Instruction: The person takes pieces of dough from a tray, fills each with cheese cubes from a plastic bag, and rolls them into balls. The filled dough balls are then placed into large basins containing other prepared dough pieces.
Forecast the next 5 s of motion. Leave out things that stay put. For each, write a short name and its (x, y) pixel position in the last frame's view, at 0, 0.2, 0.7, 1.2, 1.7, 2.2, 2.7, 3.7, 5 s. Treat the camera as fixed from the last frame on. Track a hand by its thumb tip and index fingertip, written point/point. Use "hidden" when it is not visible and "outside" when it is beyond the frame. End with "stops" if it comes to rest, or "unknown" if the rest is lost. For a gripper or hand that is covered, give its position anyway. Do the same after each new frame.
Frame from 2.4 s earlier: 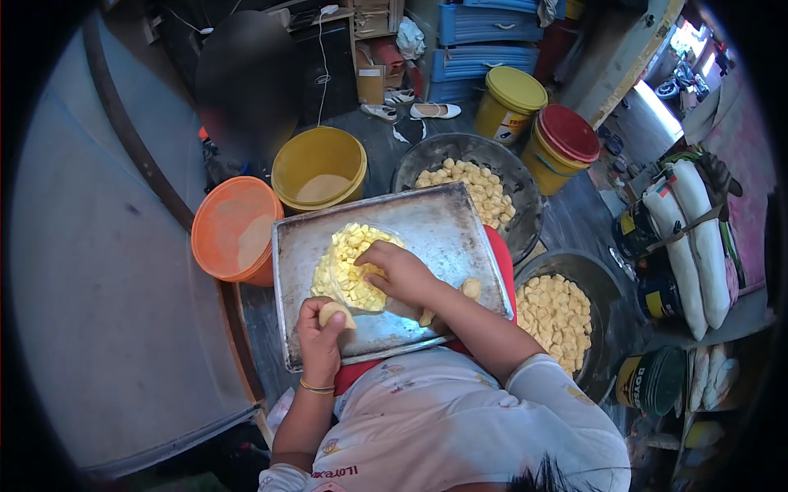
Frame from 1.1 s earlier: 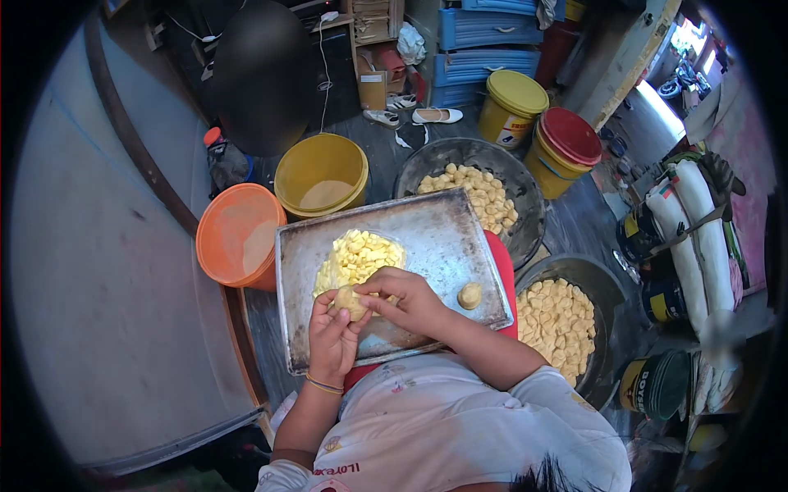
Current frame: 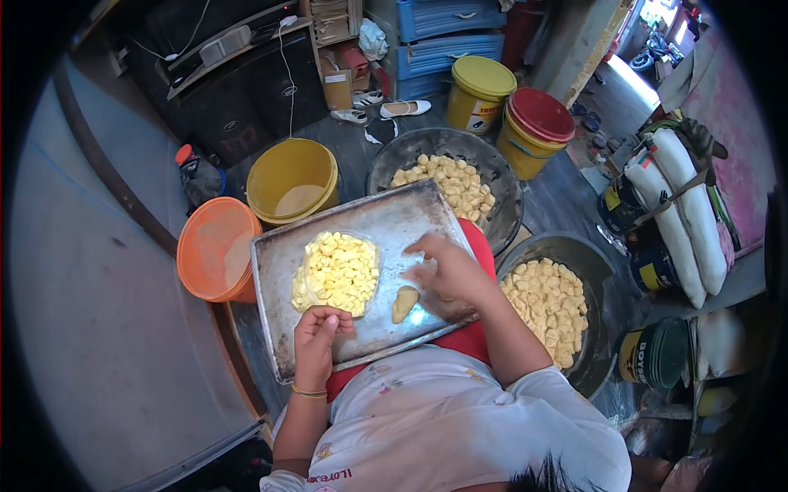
dough piece: (404, 304) (390, 313) (342, 308) (341, 306) (352, 335) hidden hidden hidden hidden
dough piece: (448, 284) (448, 284) (448, 284) (448, 284) (448, 284) (448, 284) (359, 329) (333, 312) (345, 316)
left hand: (333, 317)/(338, 312) (352, 323)/(355, 310) (334, 317)/(339, 303) (341, 312)/(342, 293) (336, 314)/(339, 298) (331, 312)/(346, 296) (352, 313)/(370, 308) (329, 318)/(327, 295) (349, 329)/(342, 291)
right hand: (416, 277)/(410, 253) (398, 316)/(387, 294) (377, 277)/(373, 267) (357, 304)/(349, 290) (356, 354)/(351, 339) (482, 214)/(494, 200) (366, 306)/(365, 295) (366, 272)/(362, 264) (361, 333)/(355, 282)

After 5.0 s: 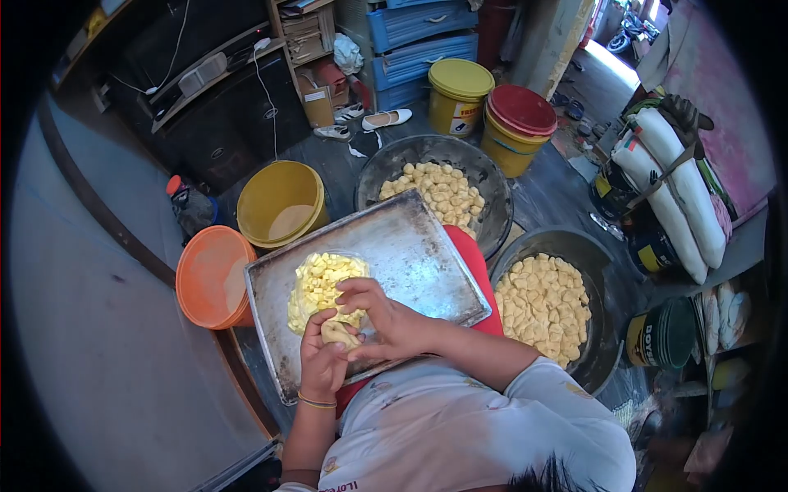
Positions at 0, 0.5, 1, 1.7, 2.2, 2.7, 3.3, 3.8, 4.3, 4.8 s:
dough piece: (339, 335) (431, 203) hidden hidden hidden hidden hidden hidden hidden hidden
left hand: (344, 347)/(334, 311) (368, 336)/(367, 307) (512, 292)/(513, 266) (521, 295)/(522, 283) stops
right hand: (355, 351)/(343, 302) (439, 231)/(433, 209) (515, 258)/(519, 252) (519, 290)/(522, 277) (522, 289)/(532, 280) (526, 291)/(534, 288) (517, 286)/(523, 280) (515, 274)/(523, 266) (512, 285)/(520, 277) (512, 285)/(522, 281)

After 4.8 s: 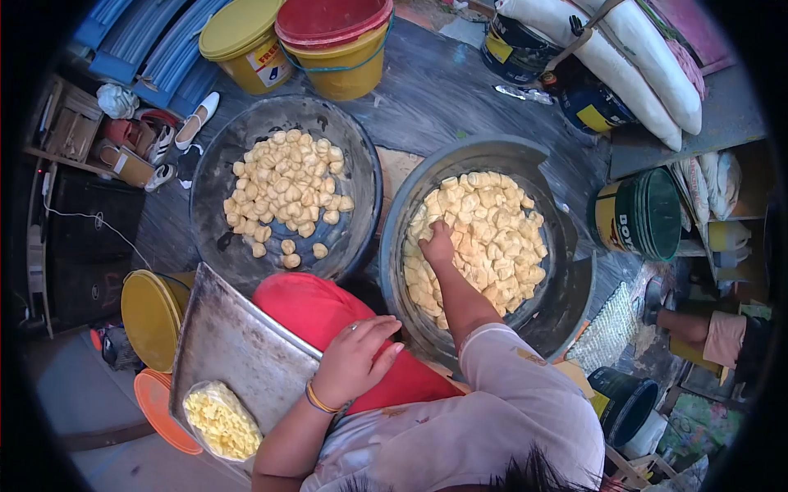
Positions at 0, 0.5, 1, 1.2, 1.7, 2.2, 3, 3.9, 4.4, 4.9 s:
dough piece: hidden hidden hidden hidden (277, 453) (280, 473) (241, 489) stops
dough piece: hidden hidden hidden hidden (278, 383) (278, 396) (280, 412) stops
left hand: (398, 349)/(395, 326) (396, 351)/(393, 328) (385, 354)/(383, 330) (378, 380)/(346, 329) (299, 458)/(272, 436) (299, 477)/(248, 455) outside/(226, 481) stops
right hand: (422, 240)/(433, 228) (410, 253)/(424, 223) (419, 267)/(419, 259) (432, 297)/(412, 269) (273, 415)/(255, 407) (269, 459)/(244, 460) (230, 457)/(223, 452) (235, 452)/(222, 445) (238, 447)/(229, 437) (234, 436)/(226, 432)

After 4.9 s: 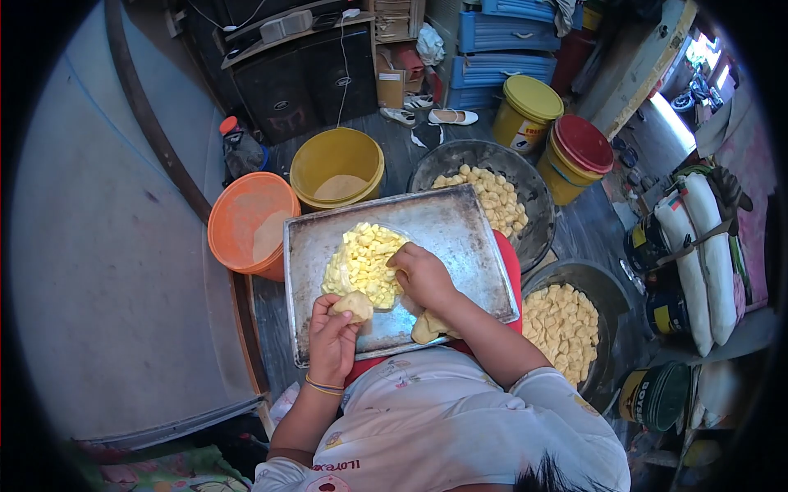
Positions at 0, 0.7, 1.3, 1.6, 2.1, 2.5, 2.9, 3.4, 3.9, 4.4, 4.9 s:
dough piece: (353, 307) (357, 310) (367, 302) (366, 292) (367, 291) (373, 316) (521, 245) hidden hidden hidden hidden
dough piece: hidden hidden hidden hidden hidden hidden (444, 317) (426, 319) (387, 306) (389, 304) (514, 239)
left hand: (347, 313)/(337, 296) (353, 316)/(343, 299) (355, 310)/(352, 287) (358, 303)/(351, 281) (360, 303)/(352, 286) (364, 298)/(368, 270) (429, 325)/(425, 297) (423, 323)/(418, 314) (366, 296)/(385, 291) (386, 308)/(383, 275) (418, 341)/(418, 312)
right hand: (398, 274)/(393, 266) (404, 279)/(398, 267) (391, 282)/(390, 270) (393, 278)/(390, 266) (382, 291)/(378, 275) (381, 332)/(377, 317) (503, 245)/(524, 229) (419, 289)/(410, 275) (407, 295)/(399, 285) (401, 325)/(392, 304) (509, 235)/(519, 220)

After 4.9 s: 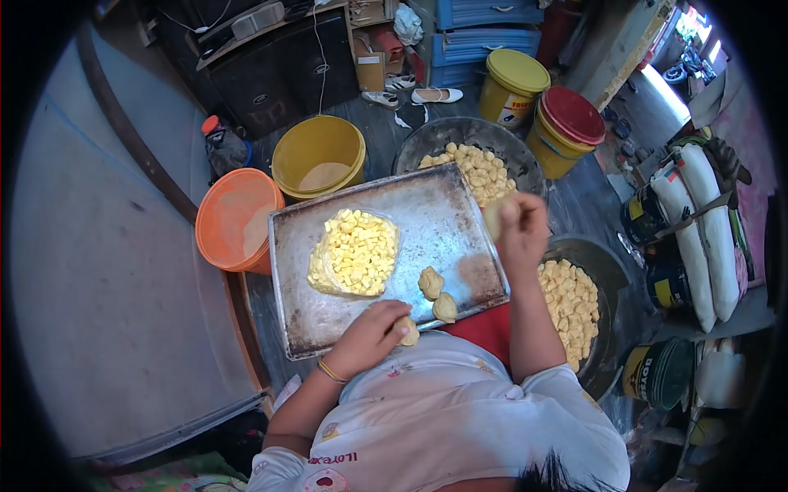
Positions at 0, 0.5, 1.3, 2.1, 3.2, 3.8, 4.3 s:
dough piece: (406, 331) (372, 333) (350, 294) (362, 303) hidden hidden hidden
dough piece: (430, 283) (430, 283) (430, 283) (430, 283) (402, 319) (356, 296) (353, 289)
left hand: (404, 329)/(402, 299) (379, 340)/(366, 331) (350, 293)/(347, 277) (329, 274)/(357, 257) (402, 324)/(399, 305) (354, 305)/(345, 288) (355, 294)/(342, 267)
right hand: (491, 213)/(501, 197) (371, 289)/(370, 277) (369, 290)/(365, 274) (368, 323)/(365, 304) (395, 270)/(391, 258) (379, 267)/(377, 254) (368, 313)/(357, 291)

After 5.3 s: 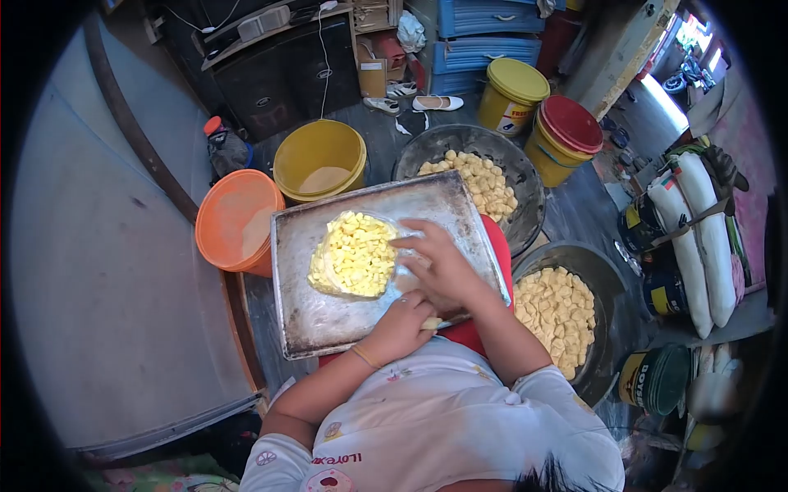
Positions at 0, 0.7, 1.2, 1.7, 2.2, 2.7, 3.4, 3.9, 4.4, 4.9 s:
dough piece: (431, 322) (344, 300) (352, 301) (382, 304) (569, 164) hidden hidden hidden hidden hidden
left hand: (433, 330)/(431, 315) (348, 316)/(337, 276) (359, 312)/(339, 267) (377, 318)/(361, 257) (415, 311)/(424, 294) (535, 291)/(542, 268) (540, 296)/(542, 278) (544, 292)/(542, 277) (544, 291)/(544, 277) (536, 291)/(538, 278)
right hand: (406, 261)/(397, 242) (364, 276)/(366, 261) (366, 322)/(357, 299) (390, 324)/(382, 302) (538, 206)/(550, 190) (547, 228)/(553, 221) (557, 315)/(561, 305) (567, 314)/(571, 312) (555, 325)/(568, 322) (548, 296)/(570, 285)

